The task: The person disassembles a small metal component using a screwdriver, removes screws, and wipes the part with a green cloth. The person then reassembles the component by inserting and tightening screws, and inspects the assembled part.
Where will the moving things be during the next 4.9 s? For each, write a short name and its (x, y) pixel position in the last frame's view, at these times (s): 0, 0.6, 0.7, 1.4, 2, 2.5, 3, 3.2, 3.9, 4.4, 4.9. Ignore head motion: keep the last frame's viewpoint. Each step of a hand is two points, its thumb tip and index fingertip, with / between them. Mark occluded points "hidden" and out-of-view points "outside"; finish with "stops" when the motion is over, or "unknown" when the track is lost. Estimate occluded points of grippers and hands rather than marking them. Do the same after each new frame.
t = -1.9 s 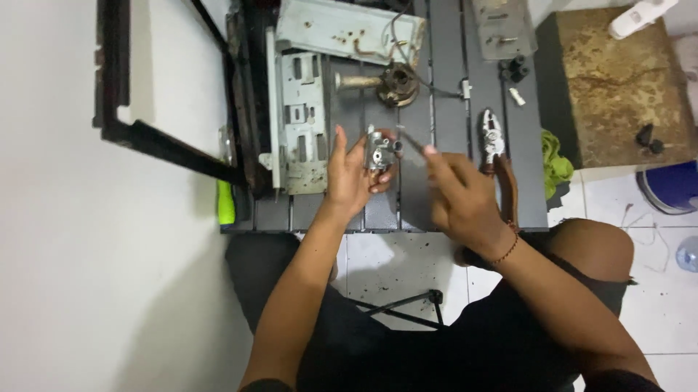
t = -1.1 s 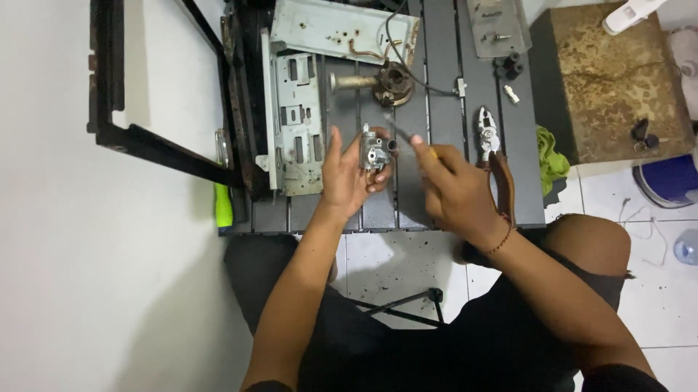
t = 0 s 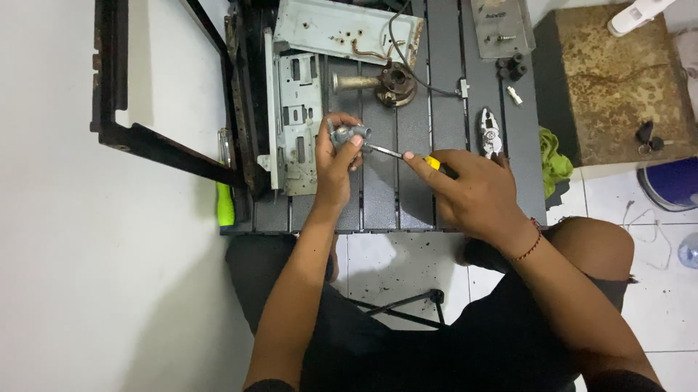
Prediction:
small silver metal valve body: (348, 136) (352, 142) (352, 142) (349, 133) (382, 133) (382, 138) (386, 140) (386, 142) (382, 141) stops
yellow and green screwdriver: (430, 162) (433, 167) (433, 167) (450, 160) (443, 165) stops
left hand: (359, 138)/(352, 125) (371, 144)/(359, 125) (373, 145)/(359, 125) (370, 141)/(353, 112) (381, 139)/(382, 128) (401, 160)/(383, 119) (404, 162)/(384, 123) (402, 162)/(385, 122) (399, 161)/(383, 122) (397, 159)/(375, 121) (396, 160)/(375, 123)
right hand: (436, 181)/(406, 159) (435, 178)/(426, 159) (434, 177)/(426, 159) (444, 166)/(448, 154) (515, 62)/(507, 59) (497, 35)/(498, 30) (515, 16)/(526, 23) (497, 24)/(528, 19) (496, 26)/(537, 0) (488, 30)/(530, 4) (506, 30)/(542, 16)

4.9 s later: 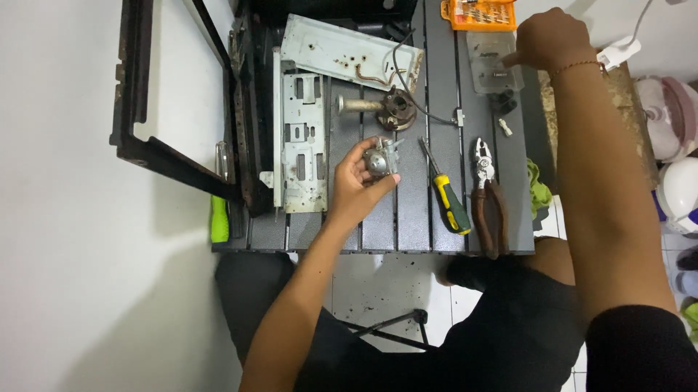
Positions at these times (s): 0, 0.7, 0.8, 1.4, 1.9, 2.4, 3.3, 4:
small silver metal valve body: (381, 159) (381, 159) (381, 159) (381, 158) (379, 158) (375, 164) (394, 177) (398, 178)
small metal screw: hidden hidden hidden hidden hidden (495, 70) hidden (411, 179)
left hand: (399, 180)/(378, 143) (399, 179)/(378, 143) (399, 180)/(378, 144) (399, 179)/(376, 142) (398, 177)/(375, 142) (390, 170)/(375, 145) (406, 178)/(404, 150) (417, 187)/(398, 165)
right hand: (496, 65)/(528, 55) (517, 64)/(509, 57) (509, 65)/(503, 59) (512, 68)/(501, 62) (505, 67)/(501, 65) (495, 74)/(492, 69) (409, 175)/(408, 168) (412, 174)/(413, 173)

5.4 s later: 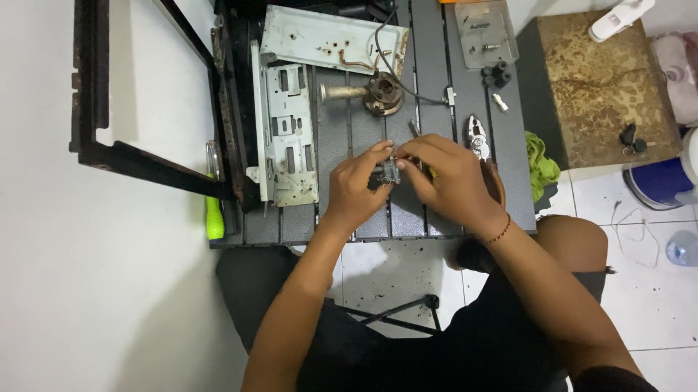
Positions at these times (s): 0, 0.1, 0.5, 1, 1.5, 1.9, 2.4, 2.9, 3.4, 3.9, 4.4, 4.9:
small silver metal valve body: (387, 171) (387, 171) (388, 172) (387, 171) (390, 171) (389, 171) (389, 171) (387, 172) (387, 171) (387, 173) (386, 159) (370, 152)
left hand: (393, 169)/(392, 152) (393, 170)/(393, 151) (391, 172)/(392, 155) (386, 168)/(392, 154) (381, 166)/(392, 157) (381, 166)/(390, 157) (380, 166)/(391, 156) (381, 165)/(390, 154) (387, 172)/(394, 154) (382, 169)/(392, 155) (400, 179)/(389, 148) (375, 161)/(378, 138)
right hand: (397, 159)/(394, 155) (399, 160)/(396, 156) (400, 158)/(398, 154) (399, 159)/(397, 158) (401, 160)/(397, 159) (398, 157)/(396, 157) (399, 161)/(397, 157) (398, 159)/(398, 159) (400, 159)/(399, 154) (404, 162)/(400, 157) (421, 137)/(417, 135) (425, 185)/(445, 177)

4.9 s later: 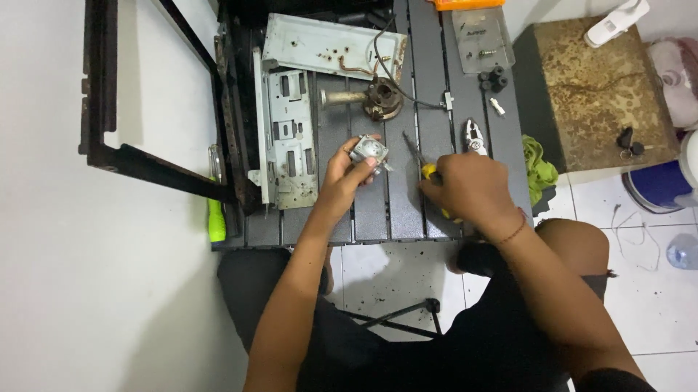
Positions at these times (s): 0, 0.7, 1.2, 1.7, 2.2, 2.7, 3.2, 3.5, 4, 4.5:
small silver metal valve body: (370, 155) (356, 163) (357, 164) (363, 165) (365, 166) (361, 166) stops
yellow and green screwdriver: (431, 174) (428, 157) (427, 158) (423, 161) (435, 162) stops
left hand: (374, 163)/(377, 141) (363, 171)/(371, 149) (362, 171)/(371, 149) (370, 177)/(369, 148) (370, 184)/(377, 153) (366, 180)/(373, 151) (366, 182)/(374, 153) stops
right hand: (424, 187)/(444, 179) (429, 164)/(420, 149) (427, 165)/(421, 149) (427, 170)/(417, 160) (443, 176)/(438, 152) (436, 171)/(434, 159) (440, 183)/(437, 152) (439, 168)/(439, 154) (446, 169)/(437, 147) (435, 174)/(434, 161)

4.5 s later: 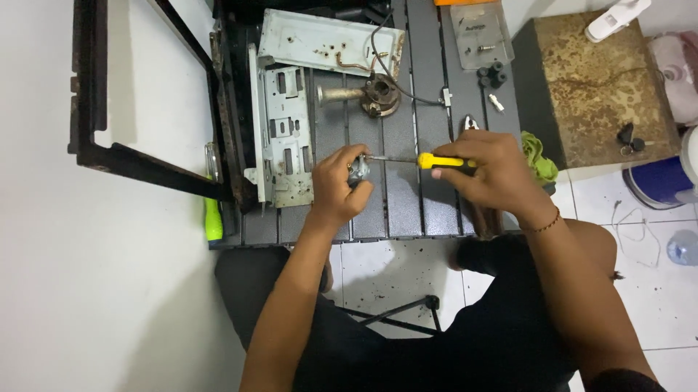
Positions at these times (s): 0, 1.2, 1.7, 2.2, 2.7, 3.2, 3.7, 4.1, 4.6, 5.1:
small silver metal valve body: (358, 170) (351, 141) (361, 139) (362, 140) (363, 141) (363, 137) (364, 135) (376, 141) stops
yellow and green screwdriver: (428, 161) (405, 154) stops
small metal screw: hidden hidden hidden hidden hidden (513, 30) (406, 136) (395, 143) (389, 150) (387, 150)
left hand: (363, 182)/(371, 155) (346, 135)/(352, 131) (345, 140)/(370, 129) (353, 145)/(375, 130) (355, 146)/(376, 130) (363, 146)/(374, 124) (366, 145)/(369, 130) (385, 161)/(378, 126) stops
right hand: (432, 172)/(431, 159) (471, 93)/(465, 76) (518, 39)/(504, 29) (497, 46)/(501, 45) (507, 44)/(501, 44) (520, 26)/(512, 33) (410, 134)/(406, 129) (401, 149)/(397, 141) (391, 149)/(388, 147) (390, 151)/(387, 145)

